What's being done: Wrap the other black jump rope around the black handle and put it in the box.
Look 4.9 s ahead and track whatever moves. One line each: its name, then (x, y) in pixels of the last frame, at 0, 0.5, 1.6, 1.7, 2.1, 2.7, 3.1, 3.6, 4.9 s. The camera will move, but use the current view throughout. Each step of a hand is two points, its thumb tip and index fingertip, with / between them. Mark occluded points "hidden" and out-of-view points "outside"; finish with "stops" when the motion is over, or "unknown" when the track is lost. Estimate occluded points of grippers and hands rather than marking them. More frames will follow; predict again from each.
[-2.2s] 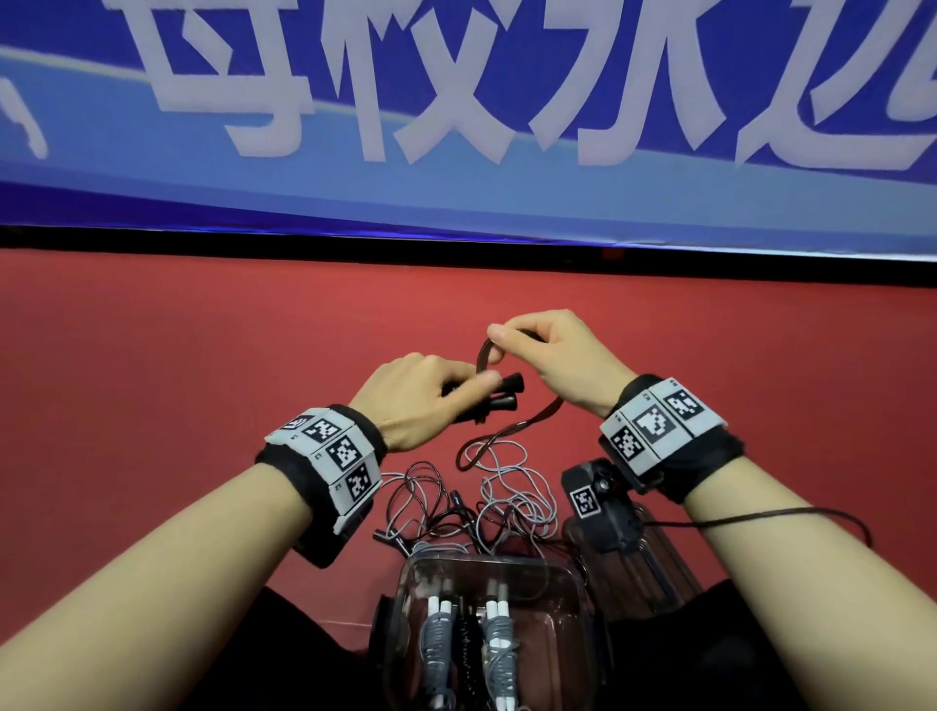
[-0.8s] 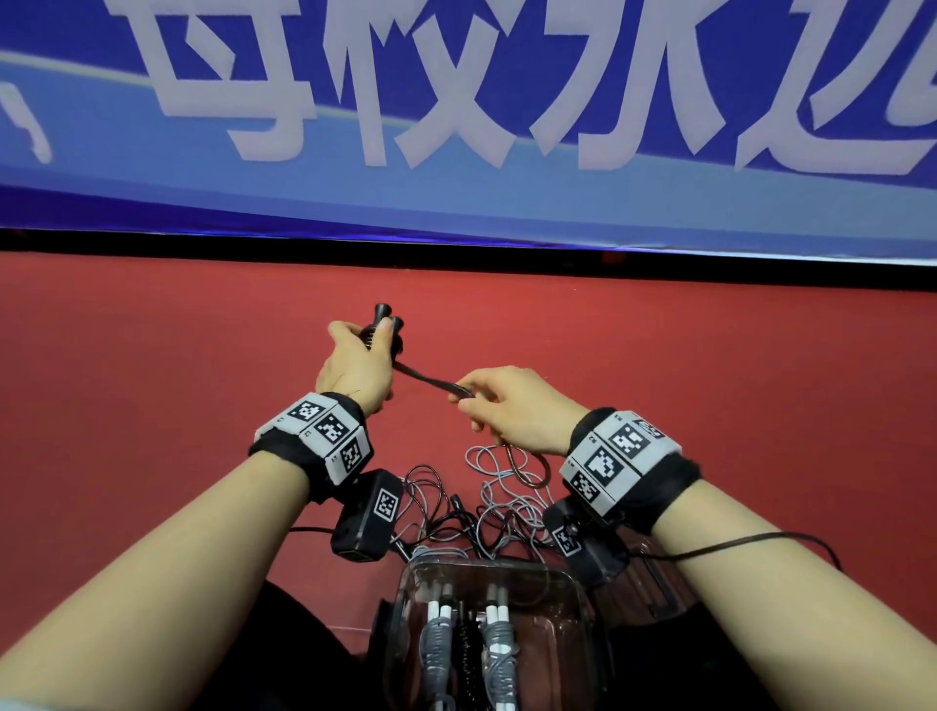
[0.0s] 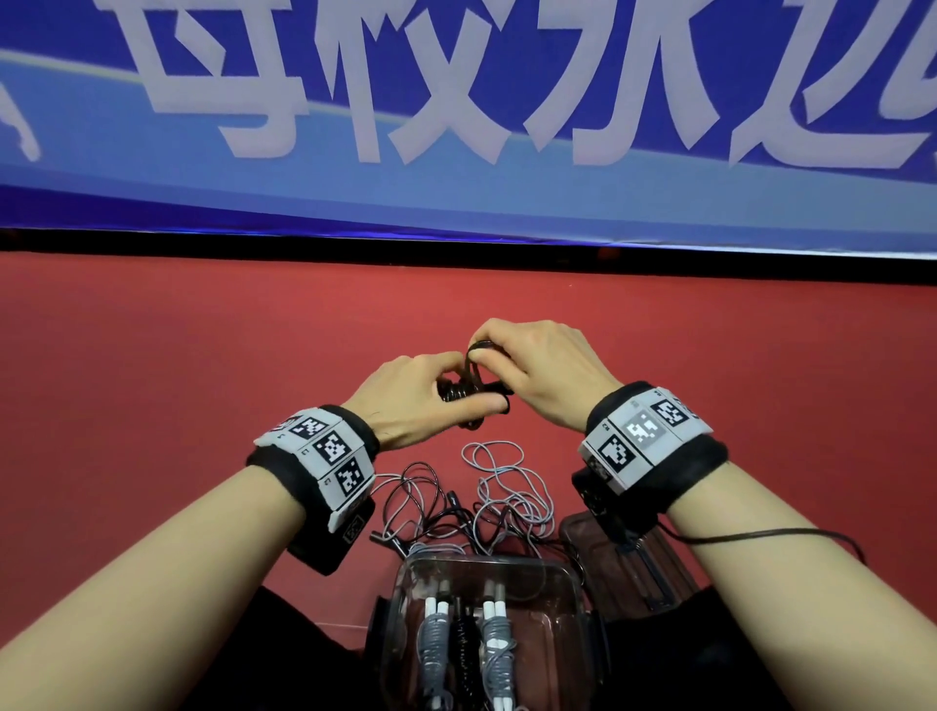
black jump rope: (468, 390) (495, 401) (418, 331) (417, 331) (407, 328) (407, 329) (413, 342) (421, 355) (410, 351)
left hand: (505, 400)/(477, 390) (514, 382)/(496, 345) (406, 273)/(444, 311) (404, 275)/(441, 312) (383, 270)/(423, 303) (378, 276)/(419, 309) (391, 283)/(428, 323) (407, 303)/(431, 340) (382, 299)/(399, 334)
right hand: (473, 347)/(470, 349) (497, 346)/(507, 359) (431, 365)/(438, 391) (429, 375)/(438, 396) (447, 348)/(431, 381) (419, 388)/(427, 386) (431, 384)/(439, 387) (423, 404)/(441, 403) (438, 374)/(438, 376)

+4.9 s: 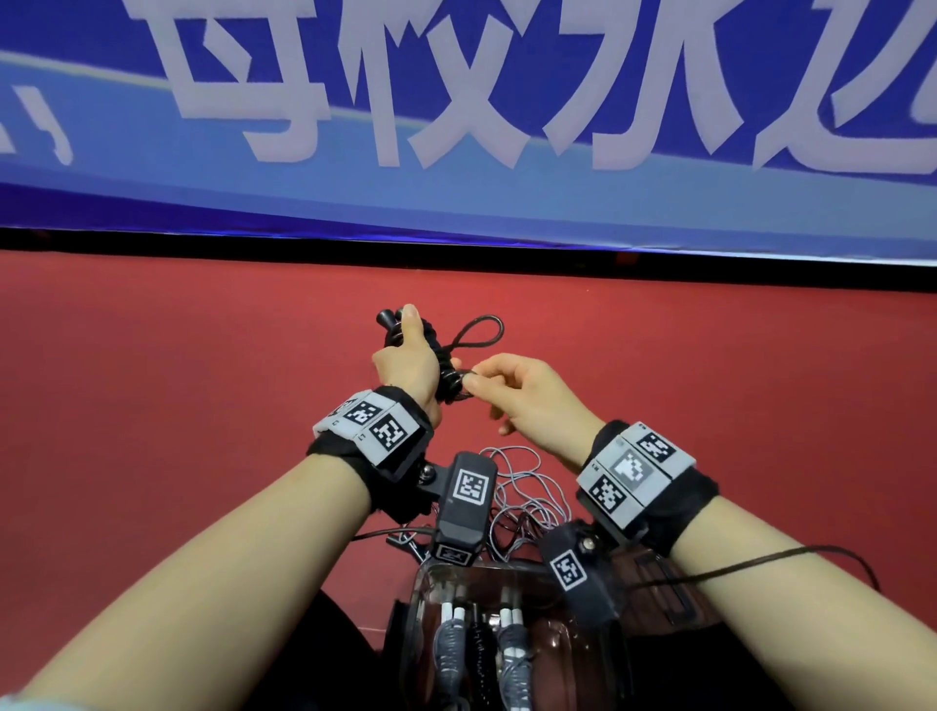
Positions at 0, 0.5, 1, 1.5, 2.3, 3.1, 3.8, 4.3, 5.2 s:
black jump rope: (436, 356) (443, 356) (442, 366) (440, 375) (438, 375) (439, 380) (442, 377) (436, 383) (444, 381)
left hand: (408, 303)/(424, 339) (431, 302)/(423, 339) (430, 304)/(429, 347) (421, 319)/(432, 356) (429, 327)/(430, 367) (427, 328)/(422, 369) (422, 325)/(422, 361) (418, 338)/(435, 367) (431, 334)/(439, 366)
right hand: (465, 379)/(465, 381) (500, 349)/(479, 373) (476, 396)/(463, 410) (460, 389)/(451, 392) (458, 408)/(446, 395) (450, 415)/(445, 396) (466, 401)/(455, 388) (460, 397)/(444, 402) (457, 410)/(461, 406)

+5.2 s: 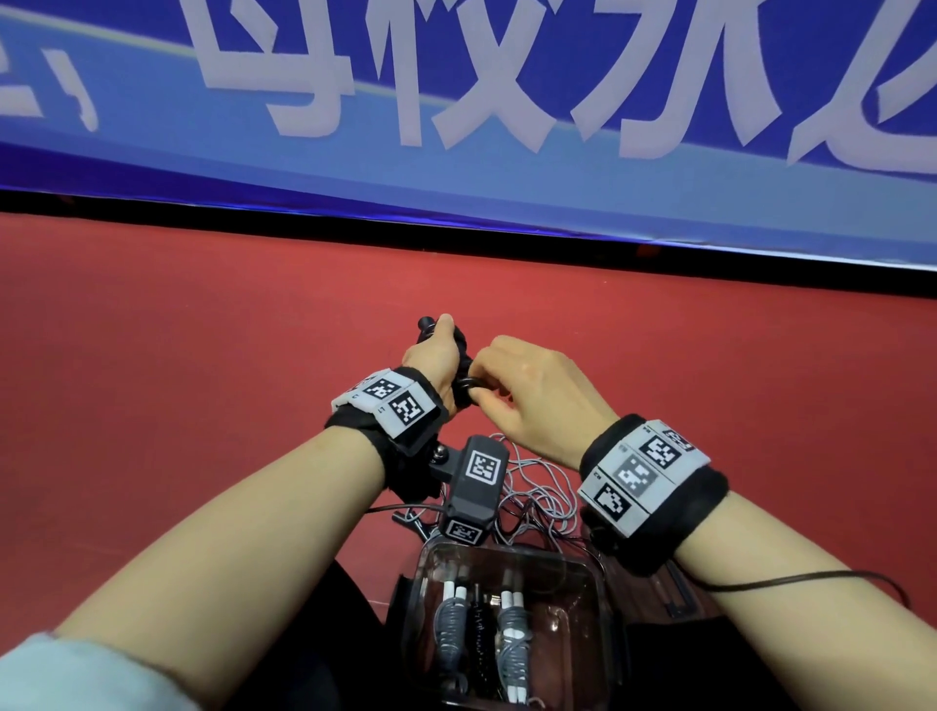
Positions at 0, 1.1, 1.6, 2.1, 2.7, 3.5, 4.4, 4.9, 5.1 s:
left hand: (450, 314)/(456, 347) (452, 320)/(451, 357) (459, 315)/(471, 349) (450, 305)/(456, 344) (448, 309)/(437, 352) (450, 303)/(441, 345) (453, 309)/(454, 346) (418, 318)/(439, 346) (410, 319)/(431, 346)
right hand: (474, 389)/(478, 386) (474, 405)/(480, 400) (472, 403)/(470, 385) (465, 392)/(462, 388) (470, 396)/(468, 392) (475, 378)/(480, 370) (487, 386)/(478, 372) (477, 369)/(464, 371) (458, 374)/(470, 376)

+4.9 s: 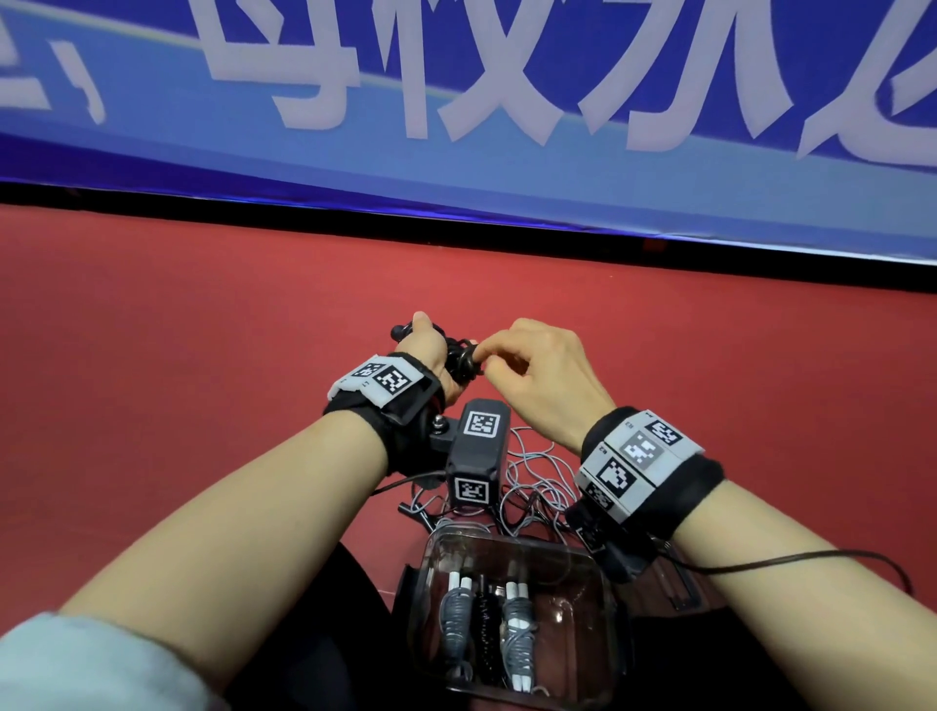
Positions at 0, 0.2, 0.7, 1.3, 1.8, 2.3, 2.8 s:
black jump rope: (457, 356) (457, 353) (475, 326) (495, 312) (474, 314) (508, 329) (487, 340)
left hand: (426, 309)/(447, 337) (418, 310)/(438, 337) (470, 277)/(482, 312) (495, 273)/(530, 314) (462, 271)/(478, 297) (517, 297)/(521, 312) (486, 306)/(507, 338)
right hand: (485, 359)/(473, 361) (467, 364)/(478, 366) (504, 333)/(512, 362) (530, 293)/(528, 326) (499, 335)/(509, 355) (538, 313)/(536, 345) (551, 317)/(533, 337)

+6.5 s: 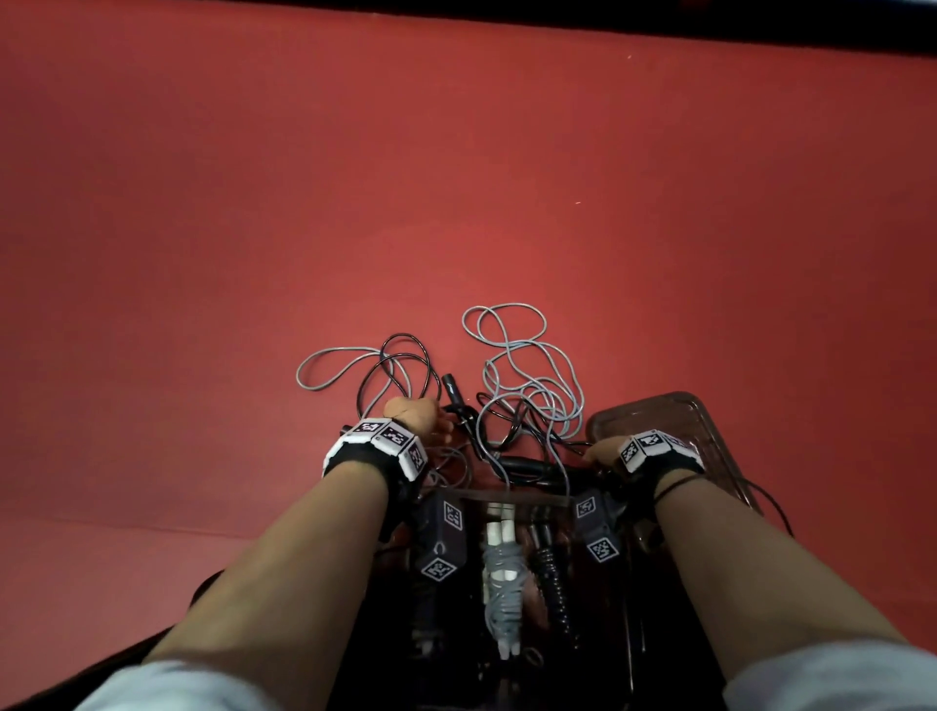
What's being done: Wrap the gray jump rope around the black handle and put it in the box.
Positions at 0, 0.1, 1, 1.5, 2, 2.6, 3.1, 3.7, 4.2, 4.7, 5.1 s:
gray jump rope with black handles: (527, 388) (527, 388) (527, 388) (527, 388) (520, 384) (511, 370) (498, 357) (513, 369) (545, 361) (607, 415) (576, 465)
left hand: (435, 420)/(447, 426) (440, 425)/(450, 428) (424, 418)/(435, 424) (435, 417)/(445, 423) (412, 412)/(422, 415) (413, 416)/(424, 422) (483, 431)/(475, 401) (437, 321)/(438, 353) (504, 101)/(522, 152) (414, 145)/(426, 175) (388, 118)/(415, 150)

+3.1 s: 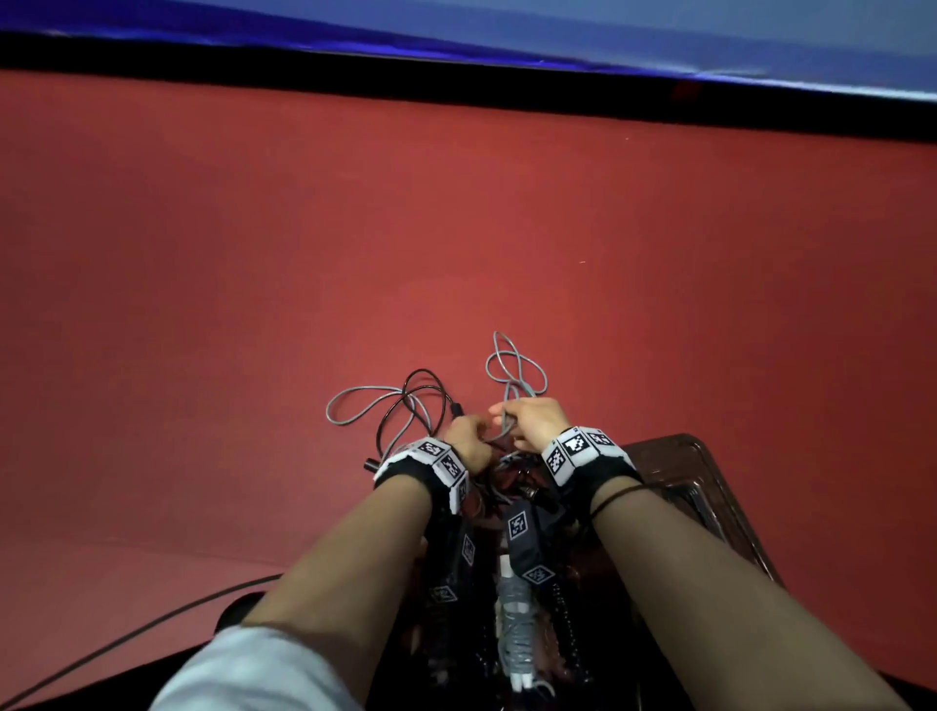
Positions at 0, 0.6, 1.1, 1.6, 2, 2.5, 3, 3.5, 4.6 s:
gray jump rope with black handles: (515, 393) (528, 404) (560, 384) (607, 427) (583, 455) (594, 481) (605, 503) (500, 465) (677, 342)
left hand: (499, 463)/(491, 436) (461, 362)/(461, 390) (528, 198)/(541, 233) (463, 228)/(474, 250) (451, 213)/(471, 235) outside outside outside (381, 244)/(407, 249)
right hand: (501, 409)/(488, 413) (535, 440)/(532, 442) (530, 387)/(564, 362) (662, 240)/(647, 267) (593, 343)/(590, 303) (572, 342)/(560, 364) (569, 385)/(562, 373) (513, 440)/(532, 448) (697, 144)/(657, 196)

